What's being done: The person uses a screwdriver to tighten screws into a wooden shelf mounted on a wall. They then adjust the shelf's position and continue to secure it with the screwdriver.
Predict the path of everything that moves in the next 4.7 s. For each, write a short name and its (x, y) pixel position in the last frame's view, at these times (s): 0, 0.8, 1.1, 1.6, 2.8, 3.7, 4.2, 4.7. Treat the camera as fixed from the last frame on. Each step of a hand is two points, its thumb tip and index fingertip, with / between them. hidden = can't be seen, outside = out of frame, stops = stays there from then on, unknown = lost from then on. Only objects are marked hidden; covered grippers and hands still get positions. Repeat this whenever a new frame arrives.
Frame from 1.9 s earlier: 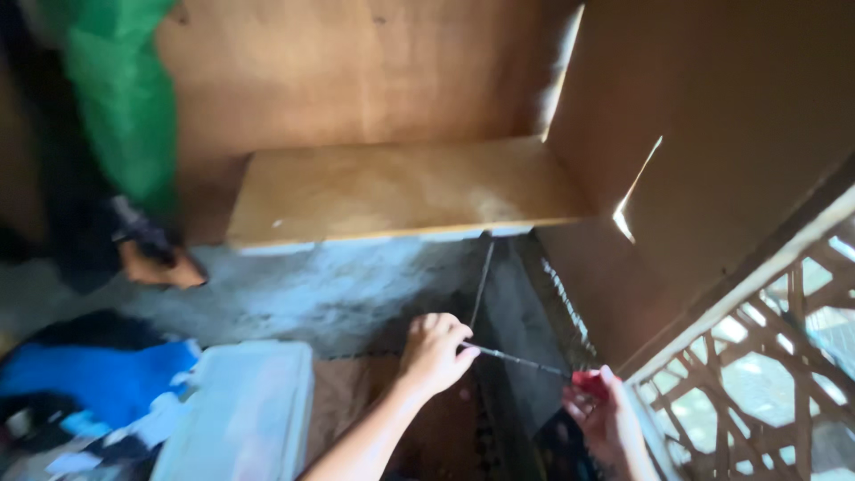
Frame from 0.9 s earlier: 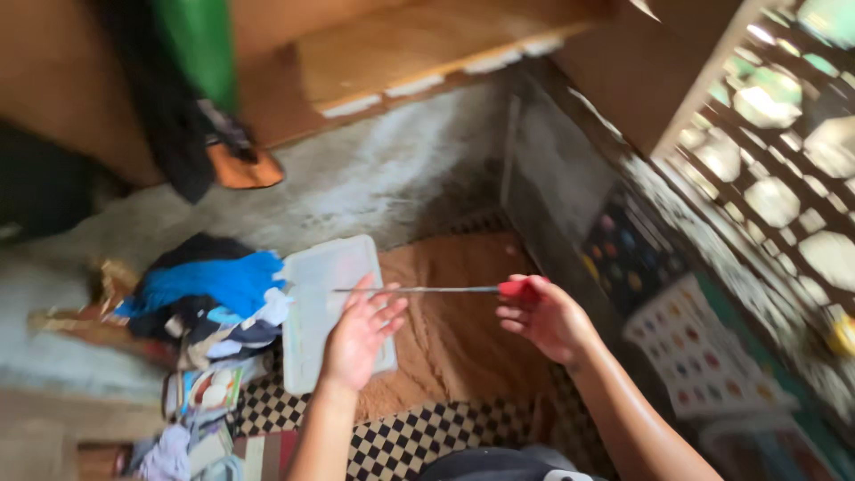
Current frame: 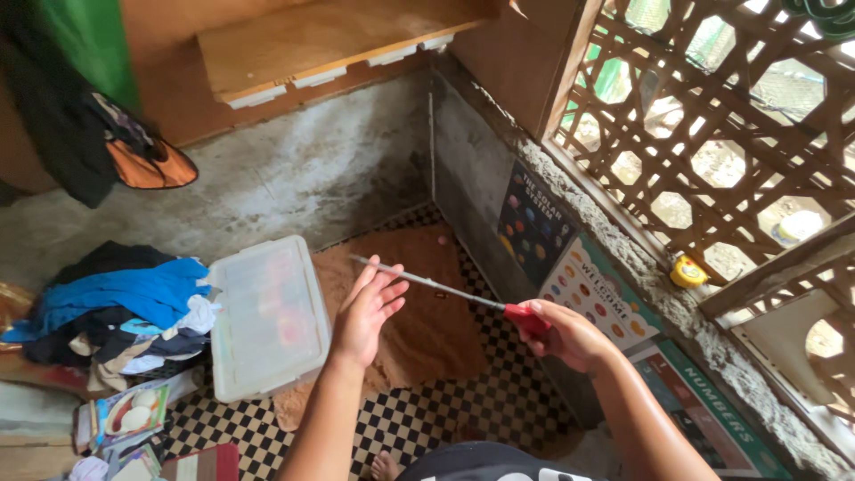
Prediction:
long screwdriver with red handle: (461, 294) (613, 188) (602, 185) (588, 187) hidden hidden hidden hidden
left hand: (376, 278)/(376, 257) (355, 300)/(359, 299) (345, 299)/(350, 300) (356, 245)/(360, 243) (286, 122)/(256, 85) (300, 84)/(255, 72) (294, 83)/(255, 67) (318, 120)/(297, 70)
right hand: (534, 304)/(514, 315) (623, 215)/(636, 213) (618, 217)/(629, 214) (612, 227)/(631, 208) (464, 74)/(463, 42) (441, 44)/(461, 50) (440, 42)/(459, 42) (414, 58)/(407, 33)

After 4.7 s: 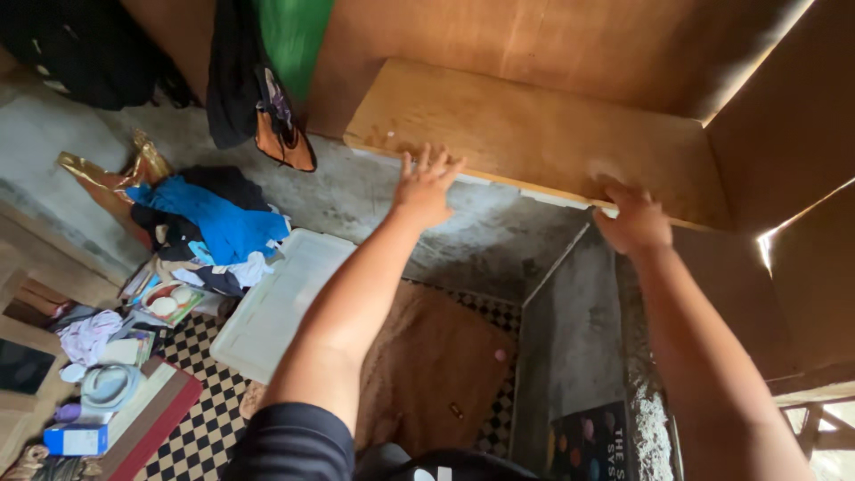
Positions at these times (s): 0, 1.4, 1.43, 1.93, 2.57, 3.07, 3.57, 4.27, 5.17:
left hand: (448, 213)/(461, 156) (482, 221)/(497, 170) (482, 221)/(497, 170) (477, 218)/(494, 171) (468, 225)/(484, 183) (317, 475)/(329, 436) outside/(304, 465) outside/(510, 480) outside
right hand: (596, 213)/(608, 181) (645, 263)/(693, 221) (645, 264)/(692, 221) (639, 272)/(686, 218) (583, 317)/(598, 297) outside outside outside outside

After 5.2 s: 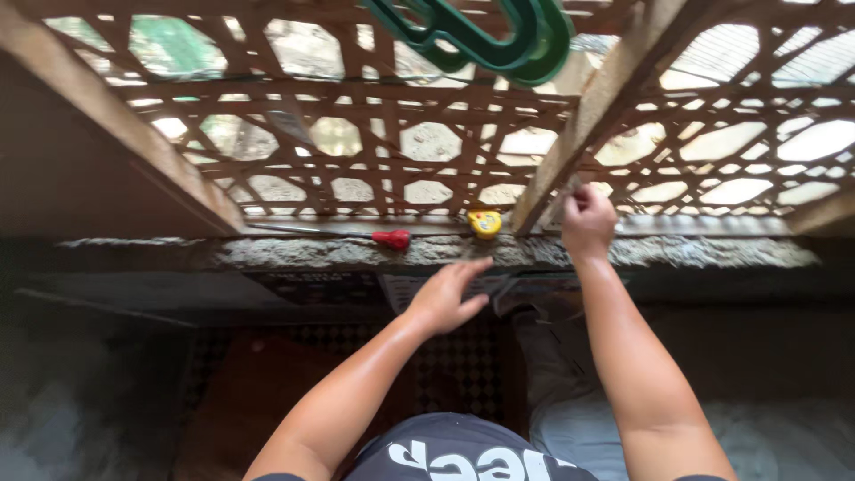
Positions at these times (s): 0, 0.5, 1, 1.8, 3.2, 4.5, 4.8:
cream slotted L-shaped shelf bracket: (561, 206) (511, 309) (287, 368) outside outside outside outside
left hand: (482, 301)/(485, 262) (400, 327)/(398, 312) (259, 368)/(275, 319) outside outside outside outside
right hand: (569, 195)/(573, 195) (523, 288)/(524, 286) (374, 358)/(351, 371) (60, 275)/(25, 234) outside outside outside

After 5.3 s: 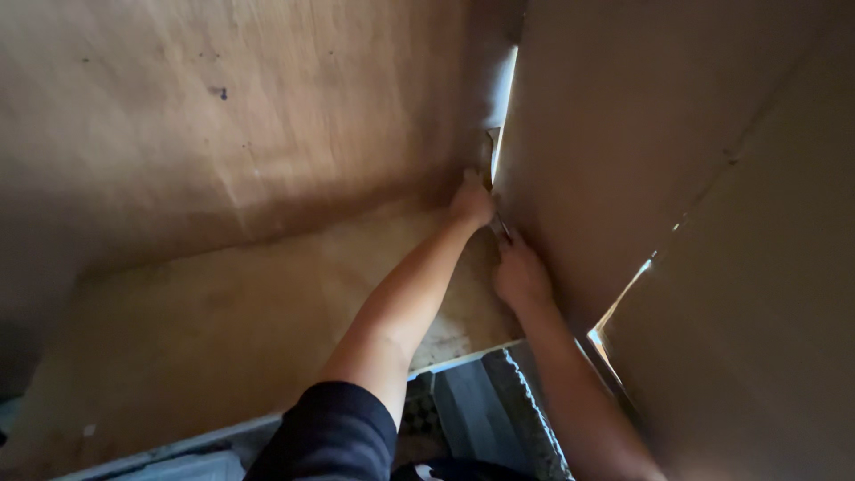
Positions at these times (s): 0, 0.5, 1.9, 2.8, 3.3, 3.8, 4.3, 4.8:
left hand: (496, 191)/(472, 175) (465, 265)/(450, 234) outside outside outside outside outside outside
right hand: (506, 259)/(500, 236) (489, 270)/(499, 245) outside outside outside outside outside unknown

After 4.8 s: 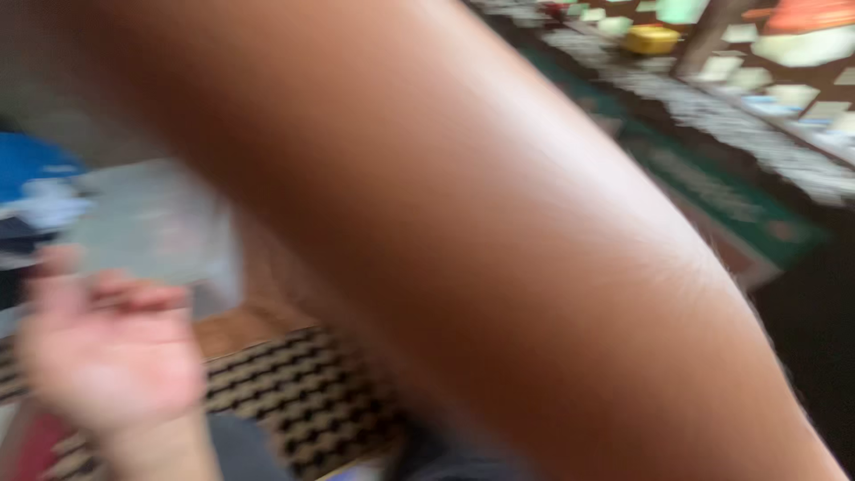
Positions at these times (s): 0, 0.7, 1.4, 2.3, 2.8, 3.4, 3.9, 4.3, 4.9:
left hand: (61, 279)/(86, 238) (99, 304)/(153, 258) (144, 300)/(179, 274) (138, 317)/(164, 302) (144, 316)/(169, 302) stops
right hand: outside/(92, 20) (390, 219)/(350, 208) (387, 232)/(359, 229) (377, 251)/(364, 258) (374, 252)/(361, 260) stops

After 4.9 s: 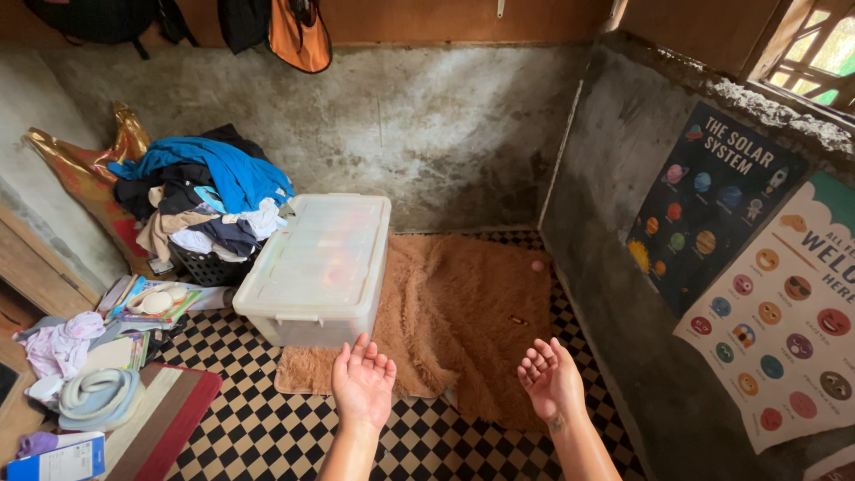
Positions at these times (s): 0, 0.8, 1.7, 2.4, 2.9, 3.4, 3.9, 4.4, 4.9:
left hand: (346, 346)/(365, 338) (347, 344)/(366, 338) (343, 339)/(361, 330) (372, 263)/(387, 261) (392, 39)/(415, 40) outside outside outside outside
right hand: (556, 341)/(537, 345) (552, 340)/(535, 345) (532, 306)/(517, 313) (463, 226)/(451, 230) (582, 77)/(559, 84) outside (777, 22)/(743, 29) (810, 104)/(772, 111) outside

